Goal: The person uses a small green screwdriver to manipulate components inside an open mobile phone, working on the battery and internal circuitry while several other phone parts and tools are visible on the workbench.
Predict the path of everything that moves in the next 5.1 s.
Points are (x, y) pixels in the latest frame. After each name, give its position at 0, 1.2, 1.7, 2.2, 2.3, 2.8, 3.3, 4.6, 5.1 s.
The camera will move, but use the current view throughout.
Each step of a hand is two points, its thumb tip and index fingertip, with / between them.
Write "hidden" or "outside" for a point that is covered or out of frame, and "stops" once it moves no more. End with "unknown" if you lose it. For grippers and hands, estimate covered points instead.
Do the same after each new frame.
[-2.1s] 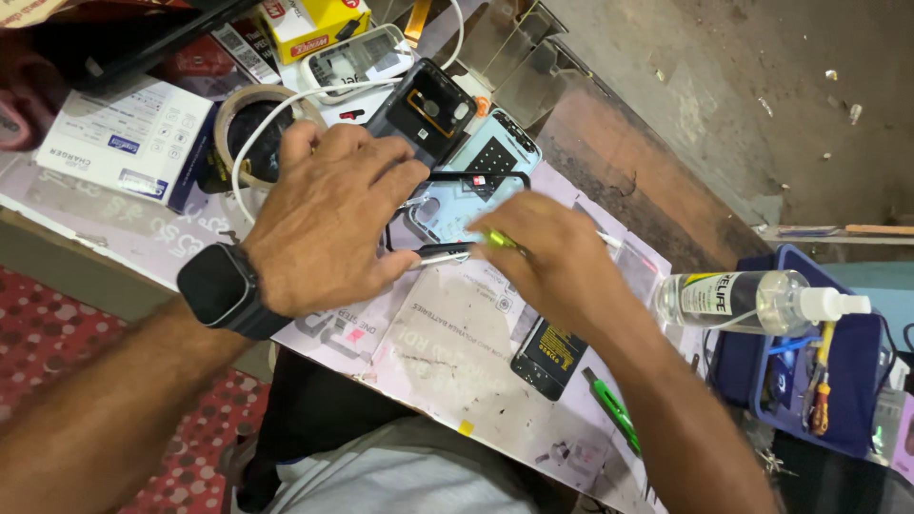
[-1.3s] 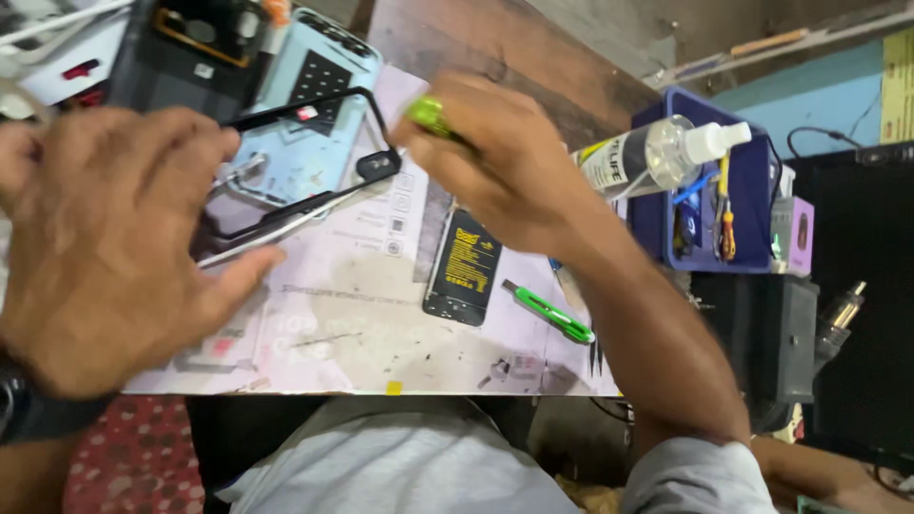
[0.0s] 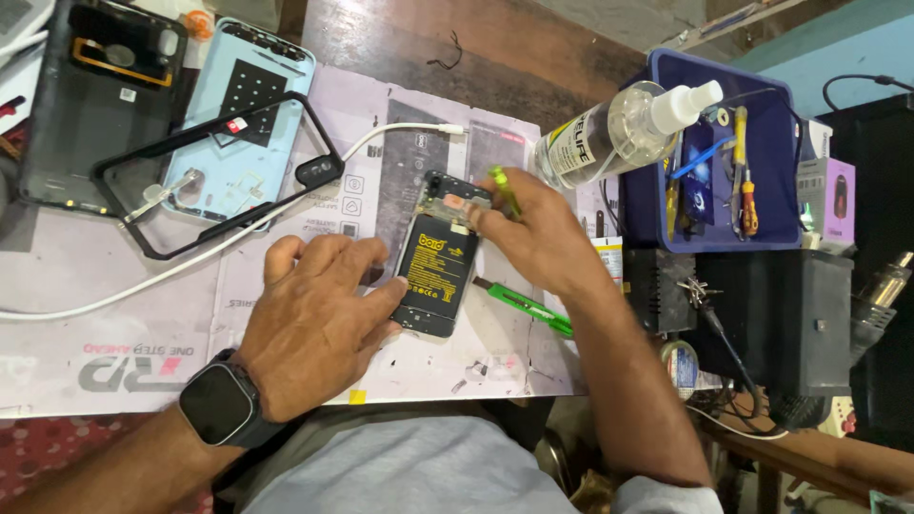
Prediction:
small green screwdriver: (504, 190) (485, 194) (440, 188) (288, 135) (281, 137) (217, 160) (193, 199) (470, 311) (473, 309)
open phone with exposed black and yellow battery: (440, 254) (428, 277) (420, 295) stops
small silver metal bracket: (167, 193) (167, 193) (167, 193) (167, 193) (167, 193) (167, 193) hidden (442, 275) (434, 265)
right hand: (471, 212)/(482, 194) (449, 229)/(448, 203) (406, 220)/(414, 207) (284, 155)/(265, 110) (282, 154)/(270, 72) (223, 180)/(200, 165) (211, 213)/(168, 189) (464, 277)/(464, 259) (456, 272)/(453, 252)

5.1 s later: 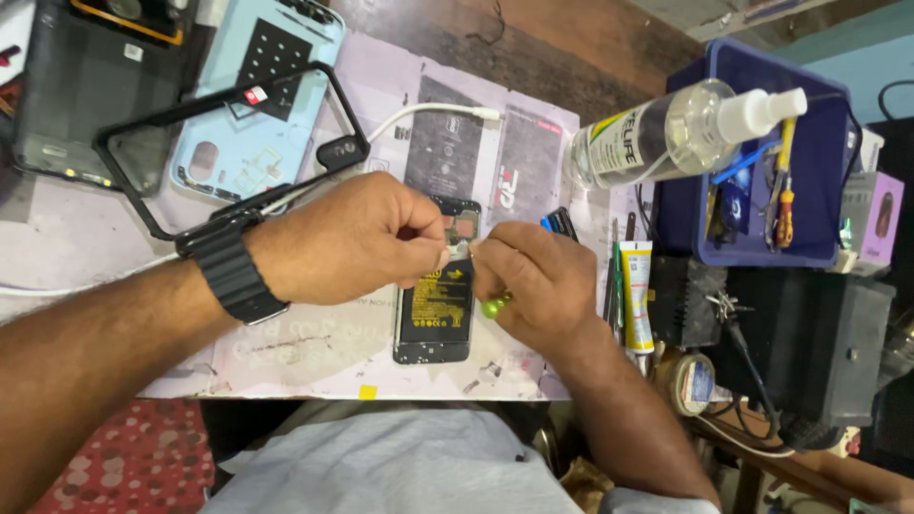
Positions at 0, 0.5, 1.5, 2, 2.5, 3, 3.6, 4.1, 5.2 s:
small green screwdriver: (496, 306) (516, 289) (494, 276) (495, 278) (492, 274) (490, 272) (543, 249) (515, 252) (487, 246)
small silver metal bracket: (456, 253) (450, 260) (434, 245) (435, 245) (436, 243) stops
left hand: (435, 255)/(420, 278) (418, 259)/(406, 263) (360, 255)/(379, 241) (366, 258)/(381, 242) (405, 240)/(393, 234) (416, 250)/(407, 204) (416, 245)/(405, 212) (421, 248)/(404, 215) (420, 247)/(401, 219)
right hand: (480, 264)/(481, 244) (470, 271)/(474, 252) (470, 257)/(464, 239) (465, 259)/(462, 238) (466, 260)/(461, 237) (476, 266)/(461, 236) (506, 244)/(506, 226) (484, 251)/(489, 235) (479, 258)/(484, 246)

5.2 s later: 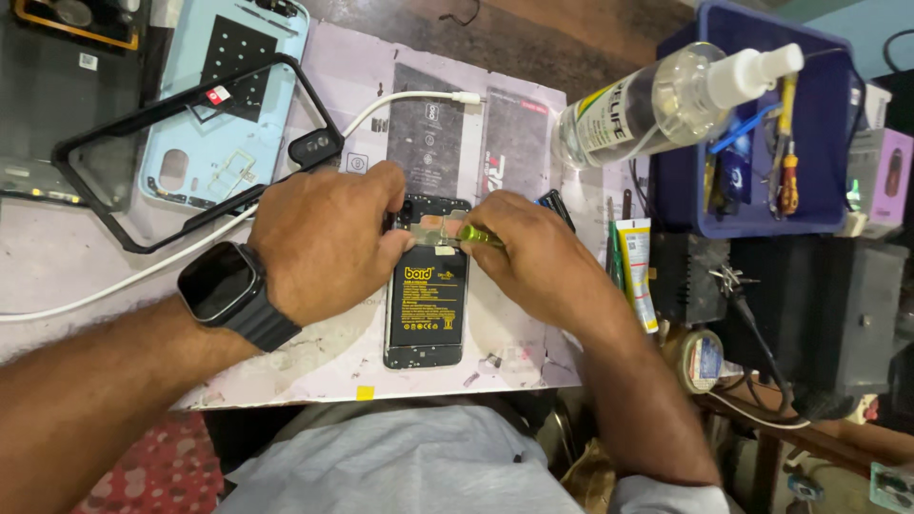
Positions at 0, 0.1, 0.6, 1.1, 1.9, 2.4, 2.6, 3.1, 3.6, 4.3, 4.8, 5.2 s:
small green screwdriver: (476, 234) (480, 231) (518, 215) (521, 204) (617, 197) (556, 218) (567, 211) (606, 227) (397, 144) (293, 99) (319, 91) (388, 55)
left hand: (406, 240)/(384, 212) (405, 239)/(385, 210) (403, 235)/(385, 213) (404, 236)/(383, 214) (411, 234)/(387, 211) (410, 236)/(385, 211) (410, 236)/(386, 210) (447, 184)/(400, 180) outside outside (240, 32)/(247, 38) (287, 118)/(276, 97)
right hand: (468, 247)/(473, 234) (461, 242)/(474, 235) (501, 230)/(506, 218) (505, 216)/(514, 216) (608, 198)/(601, 182) (553, 221)/(548, 204) (570, 212)/(560, 204) (593, 230)/(617, 210) (396, 162)/(400, 85) (296, 104)/(292, 26) (324, 96)/(335, 25) (397, 51)/outside

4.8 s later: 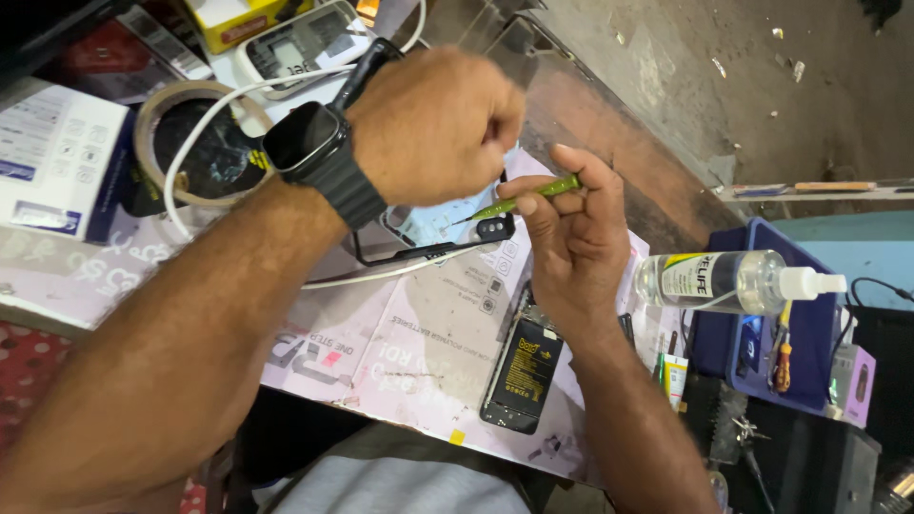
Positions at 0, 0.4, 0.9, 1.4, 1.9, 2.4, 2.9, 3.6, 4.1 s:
small green screwdriver: (523, 198) (582, 192) (595, 188) (600, 192) (696, 341) (673, 338) (658, 335) (654, 323) (648, 323)
left hand: (491, 146)/(491, 150) (474, 205)/(470, 187) (488, 217)/(489, 206) (498, 208)/(491, 203) (580, 298)/(576, 291) (570, 302)/(567, 294) (563, 293)/(554, 289) (561, 296)/(548, 289) (559, 295)/(547, 288)
right hand: (525, 203)/(557, 163) (591, 193)/(635, 150) (608, 190)/(647, 151) (615, 195)/(654, 156) (716, 355)/(782, 342) (684, 347)/(742, 336) (662, 340)/(733, 331) (659, 323)/(715, 318) (653, 321)/(710, 319)

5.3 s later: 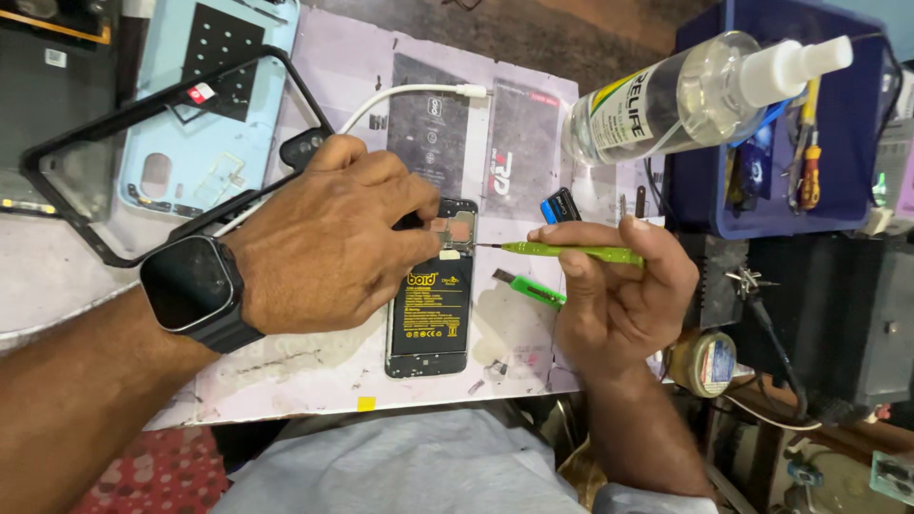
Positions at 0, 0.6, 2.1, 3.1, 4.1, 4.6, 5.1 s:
small green screwdriver: (564, 250) (524, 260) (481, 251) (467, 252) (466, 258) (467, 254) (478, 253)
left hand: (402, 269)/(448, 243) (406, 266)/(442, 228) (395, 276)/(432, 236) (393, 282)/(422, 253) (396, 282)/(429, 247) (399, 279)/(423, 252) (396, 279)/(434, 246)
right hand: (575, 253)/(636, 222) (524, 265)/(569, 227) (500, 257)/(511, 230) (494, 259)/(489, 232) (466, 281)/(482, 236) (462, 263)/(482, 225) (471, 260)/(487, 222)

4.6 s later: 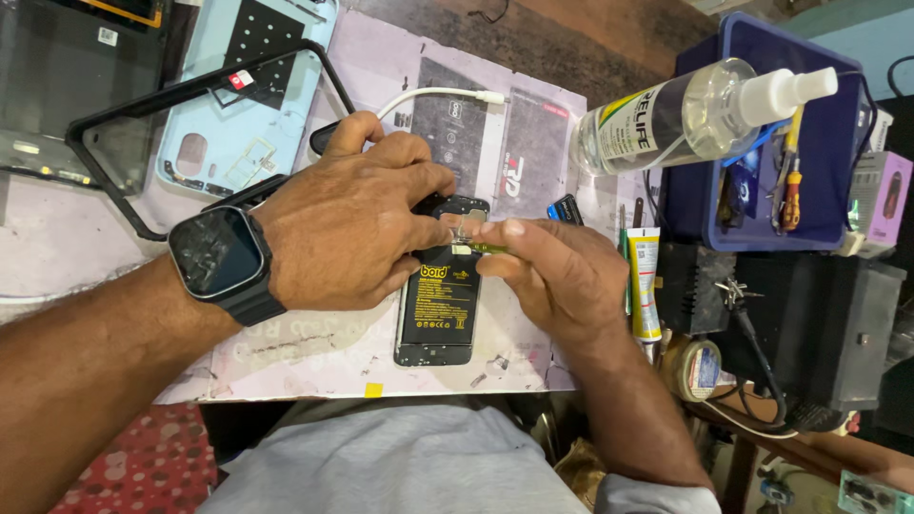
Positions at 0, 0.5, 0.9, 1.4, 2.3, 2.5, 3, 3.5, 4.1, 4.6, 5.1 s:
small green screwdriver: (488, 247) (498, 247) (497, 248) (495, 249) hidden hidden hidden (447, 264) (289, 129) (264, 117) (486, 175)
open phone with exposed black and yellow battery: (441, 283) (441, 283) (442, 283) (438, 288) (432, 290) (430, 291) (435, 299) (412, 305) stops
small silver metal bracket: (456, 236) (455, 236) (457, 237) hidden hidden hidden hidden hidden hidden hidden (387, 258)
left hand: (415, 270)/(438, 246) (412, 270)/(449, 240) (409, 270)/(439, 246) (410, 272)/(454, 242) (401, 271)/(453, 246) (407, 277)/(452, 251) (406, 266)/(435, 250) outside outside outside (329, 132)/(329, 128)
right hand: (480, 256)/(507, 218) (487, 255)/(511, 217) (485, 247)/(512, 216) (495, 252)/(502, 214) (497, 265)/(529, 253) (483, 258)/(518, 257) (507, 256)/(489, 250) (460, 330)/(426, 226) (292, 139)/(284, 59) (267, 121)/(254, 38) (478, 179)/(549, 131)

